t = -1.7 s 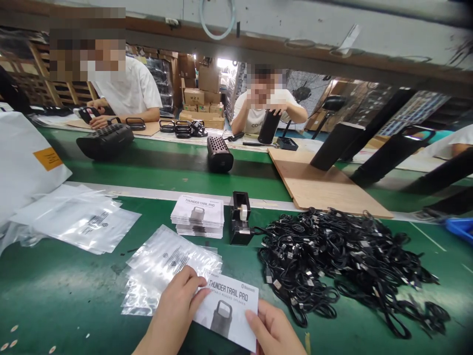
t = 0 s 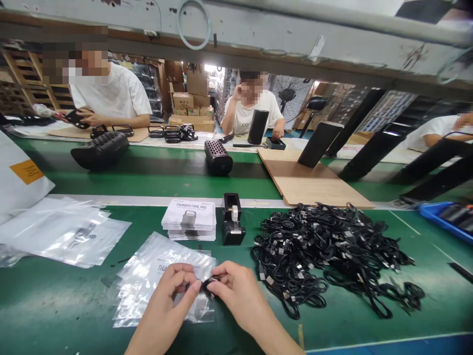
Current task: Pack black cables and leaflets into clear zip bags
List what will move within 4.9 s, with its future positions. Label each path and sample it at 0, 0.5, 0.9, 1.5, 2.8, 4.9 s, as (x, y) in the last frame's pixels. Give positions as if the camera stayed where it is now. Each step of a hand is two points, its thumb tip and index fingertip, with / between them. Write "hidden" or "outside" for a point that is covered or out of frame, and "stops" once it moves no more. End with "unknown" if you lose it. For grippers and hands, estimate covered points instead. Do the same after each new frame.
white Thunder Trail Pro leaflet: (176, 281) (178, 275) (184, 314) (191, 282) (191, 280) hidden
clear zip bag: (169, 276) (176, 272) (182, 309) (190, 278) (191, 276) hidden
coiled black cable: (209, 285) (167, 265) (173, 324) (189, 289) (191, 288) hidden
left hand: (198, 281)/(198, 289) (162, 245)/(163, 231) (185, 280)/(190, 254) (181, 253)/(182, 249) (187, 255)/(187, 266) (101, 320)/(124, 304)
right hand: (212, 285)/(207, 279) (171, 273)/(177, 271) (194, 281)/(200, 280) (219, 245)/(211, 256) (234, 228)/(232, 235) (191, 215)/(194, 222)

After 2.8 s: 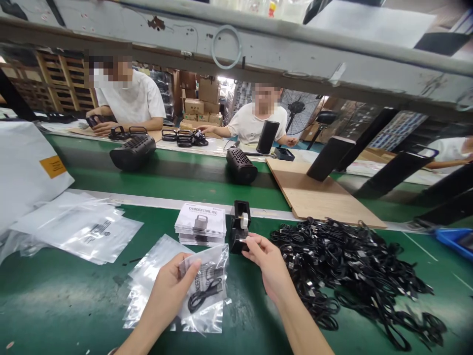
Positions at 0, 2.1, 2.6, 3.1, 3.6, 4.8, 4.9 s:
white Thunder Trail Pro leaflet: (201, 219) (197, 221) (218, 287) (263, 298) (260, 299) (224, 298) (212, 290)
clear zip bag: (163, 264) (163, 264) (163, 264) (182, 276) stops
left hand: (201, 260)/(199, 271) (123, 317)/(140, 304) (195, 276)/(204, 277) (222, 290)/(212, 290) (216, 277)/(216, 286) (225, 299)/(222, 310) (225, 301)/(220, 316)
right hand: (247, 238)/(244, 244) (205, 220)/(207, 228) (237, 288)/(229, 279) (278, 305)/(269, 294) (274, 307)/(265, 296) (238, 313)/(226, 323) (223, 309)/(217, 324)

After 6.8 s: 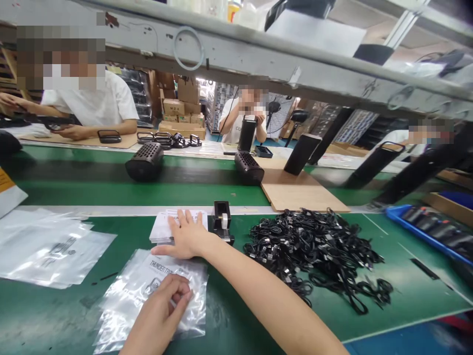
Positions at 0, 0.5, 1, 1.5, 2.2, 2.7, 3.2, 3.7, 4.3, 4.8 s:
white Thunder Trail Pro leaflet: (164, 284) (166, 282) (164, 286) (161, 288) (161, 306) (204, 332) (196, 293) (198, 285) (198, 286) (190, 289)
clear zip bag: (159, 286) (162, 285) (160, 288) (159, 291) (159, 304) (203, 323) (196, 287) (198, 279) (198, 286) (190, 290)
coiled black cable: hidden (253, 240) (210, 288) (196, 289) (167, 314) (200, 342) (196, 301) (199, 291) (198, 300) (193, 304)
left hand: (192, 291)/(191, 301) (194, 290)/(191, 302) (192, 288)/(191, 297) (188, 297)/(188, 308) (166, 279)/(169, 263) (190, 290)/(185, 307) (186, 272)/(182, 275) (189, 267)/(188, 267) (178, 260)/(185, 252) (187, 267)/(186, 275)
right hand: (146, 257)/(167, 217) (258, 236)/(255, 233) (208, 296)/(201, 299) (202, 301)/(186, 302) (180, 302)/(179, 313) (211, 312)/(212, 304) (206, 272)/(206, 248) (213, 262)/(210, 263) (223, 269)/(203, 276) (226, 232)/(225, 238)

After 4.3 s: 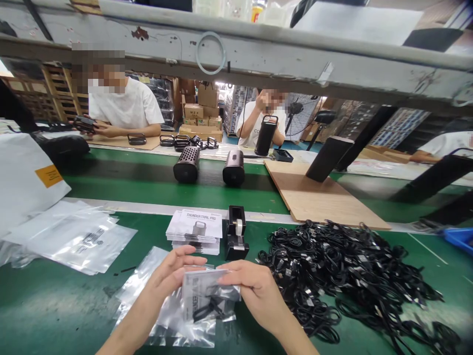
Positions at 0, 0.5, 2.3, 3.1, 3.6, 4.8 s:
white Thunder Trail Pro leaflet: (195, 224) (195, 224) (188, 227) (220, 276) (247, 319) (233, 322)
clear zip bag: (154, 279) (154, 279) (154, 279) (174, 283) (174, 286) (170, 290)
left hand: (191, 265)/(199, 256) (199, 273)/(198, 281) unknown
right hand: (236, 279)/(215, 284) (240, 239)/(239, 246) (198, 235)/(194, 239) unknown

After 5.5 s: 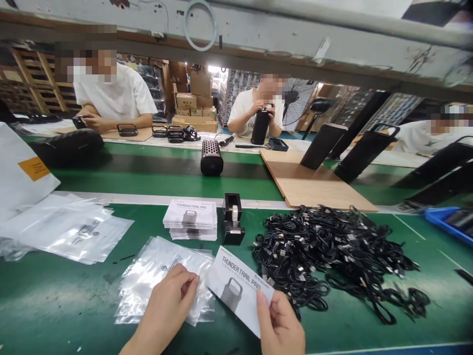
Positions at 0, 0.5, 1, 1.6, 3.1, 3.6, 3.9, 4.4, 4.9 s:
white Thunder Trail Pro leaflet: (239, 288) (222, 289) (204, 290) (181, 273) (177, 273) (177, 274) (175, 274) (169, 286) (162, 292)
clear zip bag: (170, 270) (176, 270) (178, 274) (177, 272) (176, 273) (176, 273) (174, 273) (169, 280) (166, 284)
coiled black cable: hidden hidden hidden (264, 249) (226, 308) (241, 280) (226, 289) (207, 299) (217, 302)
left hand: (199, 276)/(197, 296) (203, 291)/(201, 292) (206, 291)/(203, 303) (207, 279)/(204, 289) (230, 276)/(235, 282) (211, 290)/(203, 293) (205, 283)/(206, 296) (198, 292)/(198, 295) (197, 295)/(196, 306)

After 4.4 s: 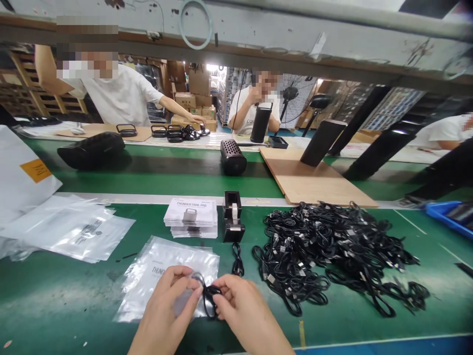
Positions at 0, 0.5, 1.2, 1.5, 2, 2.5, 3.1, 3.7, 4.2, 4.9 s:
white Thunder Trail Pro leaflet: (170, 282) (163, 288) (176, 283) (179, 283) (154, 308) (172, 310) (184, 274) (195, 280) (189, 272) (183, 271)
clear zip bag: (170, 276) (167, 280) (175, 276) (175, 278) (155, 298) (163, 307) (186, 268) (195, 276) (189, 270) (184, 271)
coiled black cable: (208, 295) (217, 298) (204, 296) (190, 292) (171, 301) (170, 333) (187, 282) (196, 292) (194, 282) (185, 284)
left hand: (198, 288)/(199, 291) (198, 292)/(198, 302) (200, 301)/(200, 305) (203, 296)/(206, 304) (161, 278)/(175, 234) (182, 289)/(194, 285) (180, 242)/(191, 244) (193, 253)/(195, 254) (191, 253)/(190, 252) (185, 258)/(184, 254)
right hand: (219, 296)/(210, 295) (230, 297)/(224, 293) (216, 294)/(213, 292) (203, 283)/(204, 298) (170, 284)/(176, 291) (214, 306)/(221, 298) (216, 246)/(210, 246) (233, 244)/(218, 241) (235, 225)/(234, 233) (189, 267)/(202, 287)

